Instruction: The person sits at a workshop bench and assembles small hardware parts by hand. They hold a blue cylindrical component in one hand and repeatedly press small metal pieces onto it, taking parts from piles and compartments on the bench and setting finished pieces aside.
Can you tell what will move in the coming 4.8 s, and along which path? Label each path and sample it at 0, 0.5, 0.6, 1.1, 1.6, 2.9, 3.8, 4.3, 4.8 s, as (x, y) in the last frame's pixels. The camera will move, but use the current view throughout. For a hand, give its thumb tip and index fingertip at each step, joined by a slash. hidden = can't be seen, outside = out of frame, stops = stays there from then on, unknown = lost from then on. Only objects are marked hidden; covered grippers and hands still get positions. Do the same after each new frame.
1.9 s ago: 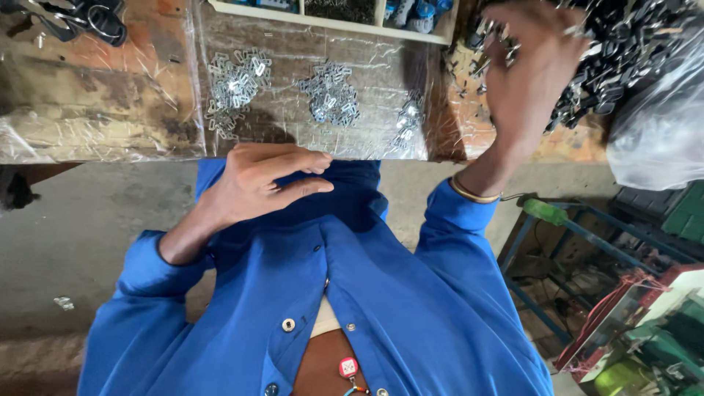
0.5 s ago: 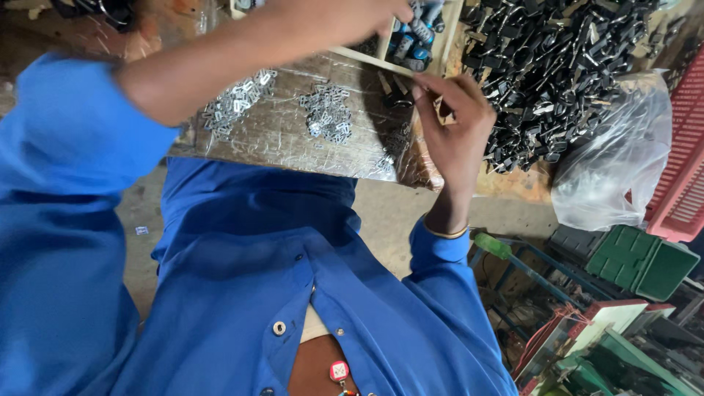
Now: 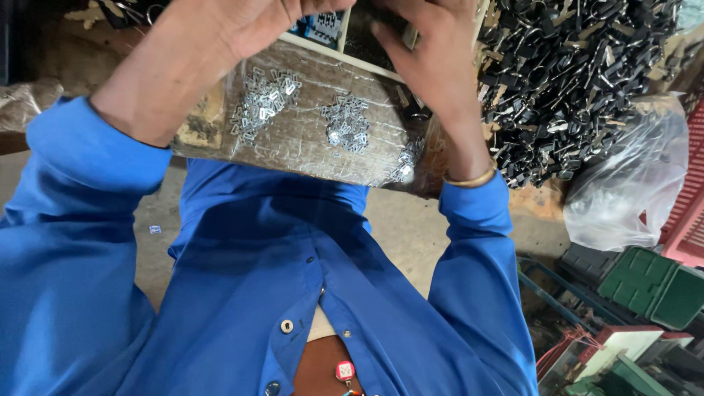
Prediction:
blue-capped metal lock cylinder: hidden outside outside outside (379, 6) (374, 8) (381, 7) (377, 13) (373, 15)
right hand: (382, 26)/(390, 8) (402, 15)/(400, 3) (400, 19)/(401, 9) (395, 9)/(402, 3) (398, 0)/outside (383, 9)/outside (406, 1)/outside (398, 12)/(400, 9) (387, 13)/(394, 9)

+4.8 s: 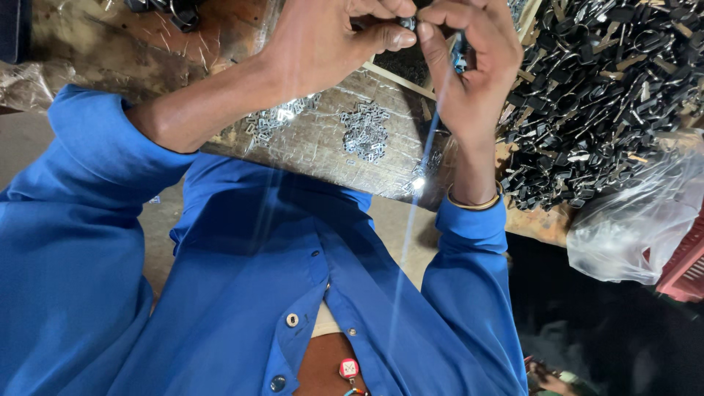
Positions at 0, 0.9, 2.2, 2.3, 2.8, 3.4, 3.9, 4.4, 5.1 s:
blue-capped metal lock cylinder: (408, 23) (406, 27) (411, 27) (423, 24) (419, 22) (410, 24) (414, 25) (416, 23) (421, 23)
right hand: (425, 26)/(433, 24) (420, 20)/(429, 16) (428, 29)/(432, 27) (444, 11)/(449, 11) (434, 20)/(441, 7) (419, 27)/(427, 15) (420, 33)/(430, 14) (435, 29)/(429, 12) (448, 13)/(460, 14)

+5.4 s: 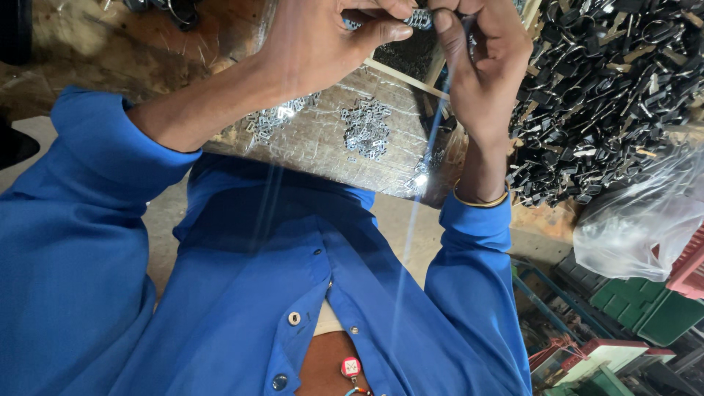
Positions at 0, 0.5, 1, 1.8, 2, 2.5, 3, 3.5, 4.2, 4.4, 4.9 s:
blue-capped metal lock cylinder: (418, 19) (417, 19) (414, 22) (381, 53) (372, 61) (348, 83) (278, 152) (326, 173) stops
right hand: (439, 14)/(441, 11) (432, 17)/(441, 7) (431, 34)/(429, 14) (453, 109)/(467, 103) (428, 130)/(447, 118) (405, 149)/(418, 131) (306, 146)/(320, 121) (346, 184)/(353, 181) (339, 183)/(345, 174) (348, 188)/(353, 173) (345, 180)/(353, 178)

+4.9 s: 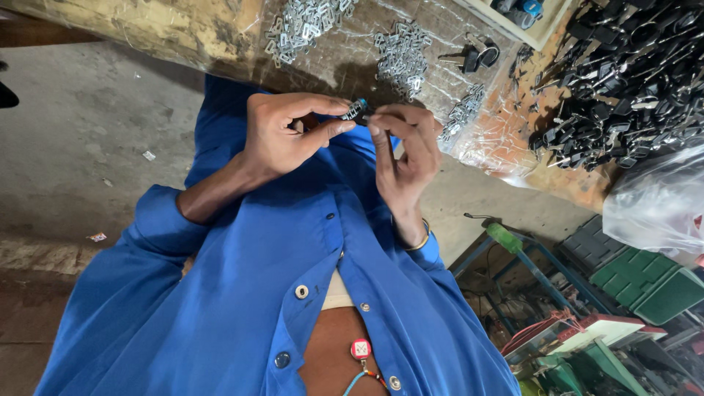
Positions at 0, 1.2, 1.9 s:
blue-capped metal lock cylinder: (354, 110) (353, 108) (334, 98)
left hand: (345, 126)/(343, 109) (343, 123)/(343, 105) (323, 111)/(318, 98)
right hand: (371, 123)/(380, 121) (373, 124)/(381, 119) (348, 102)/(354, 84)

